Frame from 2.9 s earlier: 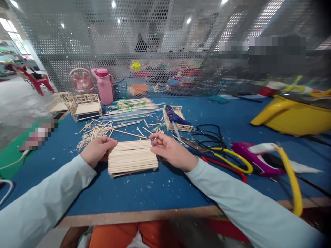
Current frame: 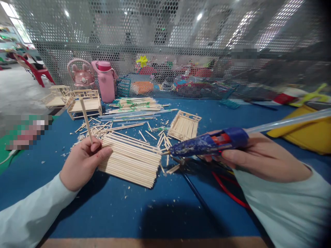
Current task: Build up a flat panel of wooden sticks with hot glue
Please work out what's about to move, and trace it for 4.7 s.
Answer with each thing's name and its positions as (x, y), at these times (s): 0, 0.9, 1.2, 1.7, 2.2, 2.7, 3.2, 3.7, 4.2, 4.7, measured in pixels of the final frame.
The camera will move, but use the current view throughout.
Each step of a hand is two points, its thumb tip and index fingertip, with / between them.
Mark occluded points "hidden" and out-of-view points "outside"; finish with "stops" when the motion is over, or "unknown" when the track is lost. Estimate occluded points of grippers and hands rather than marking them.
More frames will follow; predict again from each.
wooden stick panel: (130, 160) (132, 160) (135, 162) (133, 164) (134, 164) (133, 163) (134, 168) (138, 169) stops
blue hot glue gun: hidden (221, 133) (200, 129) (157, 133) (153, 132) (160, 133) (178, 111) (198, 115) (184, 128) (190, 132)
single wooden stick: (86, 121) (84, 121) (83, 125) (88, 126) (88, 127) (86, 127) (90, 123) (109, 132) (113, 129) (137, 151)
left hand: (110, 149)/(93, 152) (109, 150)/(92, 153) (112, 151)/(92, 154) (112, 152)/(92, 155) (112, 151)/(92, 156) (112, 152)/(90, 156) (117, 152)/(95, 155) (120, 152)/(106, 159) (105, 144)/(105, 155) (116, 160)/(122, 159)

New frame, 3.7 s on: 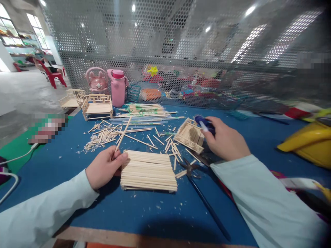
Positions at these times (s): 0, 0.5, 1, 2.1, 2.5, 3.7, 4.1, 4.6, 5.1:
blue hot glue gun: (205, 125) (191, 135) (198, 140) stops
single wooden stick: (123, 134) (126, 132) (148, 153) (144, 150) (145, 152) hidden hidden hidden hidden
left hand: (133, 153)/(118, 159) (118, 145)/(117, 155) (129, 161)/(132, 161) (112, 152)/(128, 148) (114, 153)/(127, 150) (130, 158)/(123, 151) (127, 157)/(125, 137) (121, 158)/(140, 145) (128, 157)/(133, 142)
right hand: (202, 129)/(203, 119) (197, 135)/(191, 129) (170, 163)/(161, 160) (165, 152)/(161, 154) (170, 154)/(163, 155) (169, 164)/(166, 156) (168, 164)/(165, 156) (168, 164)/(167, 153) (169, 159)/(172, 135)

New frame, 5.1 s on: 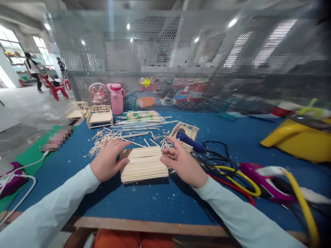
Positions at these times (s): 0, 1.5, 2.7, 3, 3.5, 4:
wooden stick panel: (144, 164) (147, 157) (147, 136) (156, 129) (142, 148) (117, 126)
left hand: (128, 156)/(132, 144) (138, 143)/(136, 144) (158, 169)/(155, 172) (108, 127)/(110, 129) (126, 134)/(136, 143) (116, 129)/(120, 124)
right hand: (161, 156)/(164, 136) (151, 145)/(143, 142) (163, 132)/(162, 133) (173, 127)/(172, 128) (159, 138)/(156, 139) (151, 153)/(148, 166)

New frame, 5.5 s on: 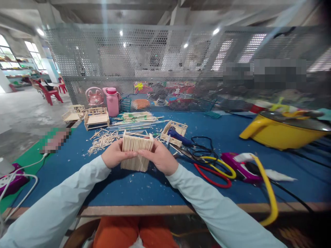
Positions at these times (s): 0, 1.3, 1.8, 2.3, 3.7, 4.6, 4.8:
wooden stick panel: (137, 152) (130, 152) (129, 153) (130, 154) (137, 156) stops
red and yellow handled scissors: (207, 167) (203, 163) (194, 166) (184, 170) (171, 158) (169, 157) (167, 155)
left hand: (138, 154)/(137, 142) (133, 144)/(132, 141) (133, 144)/(132, 143) (133, 145)/(134, 144) (137, 159)/(133, 148) (140, 162)/(135, 149) (140, 162)/(134, 149)
right hand: (138, 152)/(138, 140) (218, 169)/(201, 151) unknown

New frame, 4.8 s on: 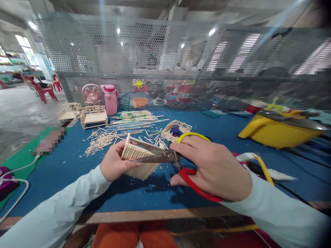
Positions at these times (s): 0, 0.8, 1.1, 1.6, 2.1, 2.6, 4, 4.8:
red and yellow handled scissors: (178, 159) (187, 157) (188, 158) (188, 162) (189, 161) (186, 161) (181, 159) (178, 156)
left hand: (143, 164)/(136, 150) (141, 158)/(133, 147) (142, 159)/(133, 148) (141, 160)/(135, 147) (141, 160)/(134, 149) (143, 166)/(135, 152) (144, 164)/(136, 154) (147, 164)/(138, 154)
right hand: (168, 181)/(169, 148) (177, 180)/(176, 145) (179, 183)/(178, 146) (181, 181)/(178, 151) (182, 179)/(179, 151) (179, 191)/(173, 149) (176, 187)/(171, 148) (172, 173)/(168, 147)

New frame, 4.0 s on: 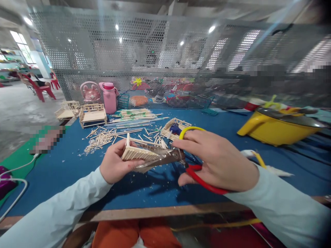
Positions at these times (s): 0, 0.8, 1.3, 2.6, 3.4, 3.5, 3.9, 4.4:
wooden stick panel: (142, 155) (145, 157) (143, 157) (140, 139) (140, 149) (137, 147) (139, 151) (137, 159)
red and yellow handled scissors: (182, 156) (178, 154) (172, 156) (169, 133) (161, 122) (172, 121) (163, 139) (163, 139)
left hand: (144, 162)/(136, 152) (148, 162)/(139, 152) (148, 165)/(144, 152) (140, 154)/(145, 146) (143, 149)/(139, 143) (140, 146)/(134, 141) (137, 151)/(132, 146) (130, 159)/(137, 161)
right hand: (177, 185)/(171, 145) (172, 171)/(168, 145) (164, 175)/(166, 146) (152, 133)/(157, 127) (148, 128)/(151, 120) (154, 122)/(157, 118) (150, 144)/(151, 136) (155, 143)/(150, 137)

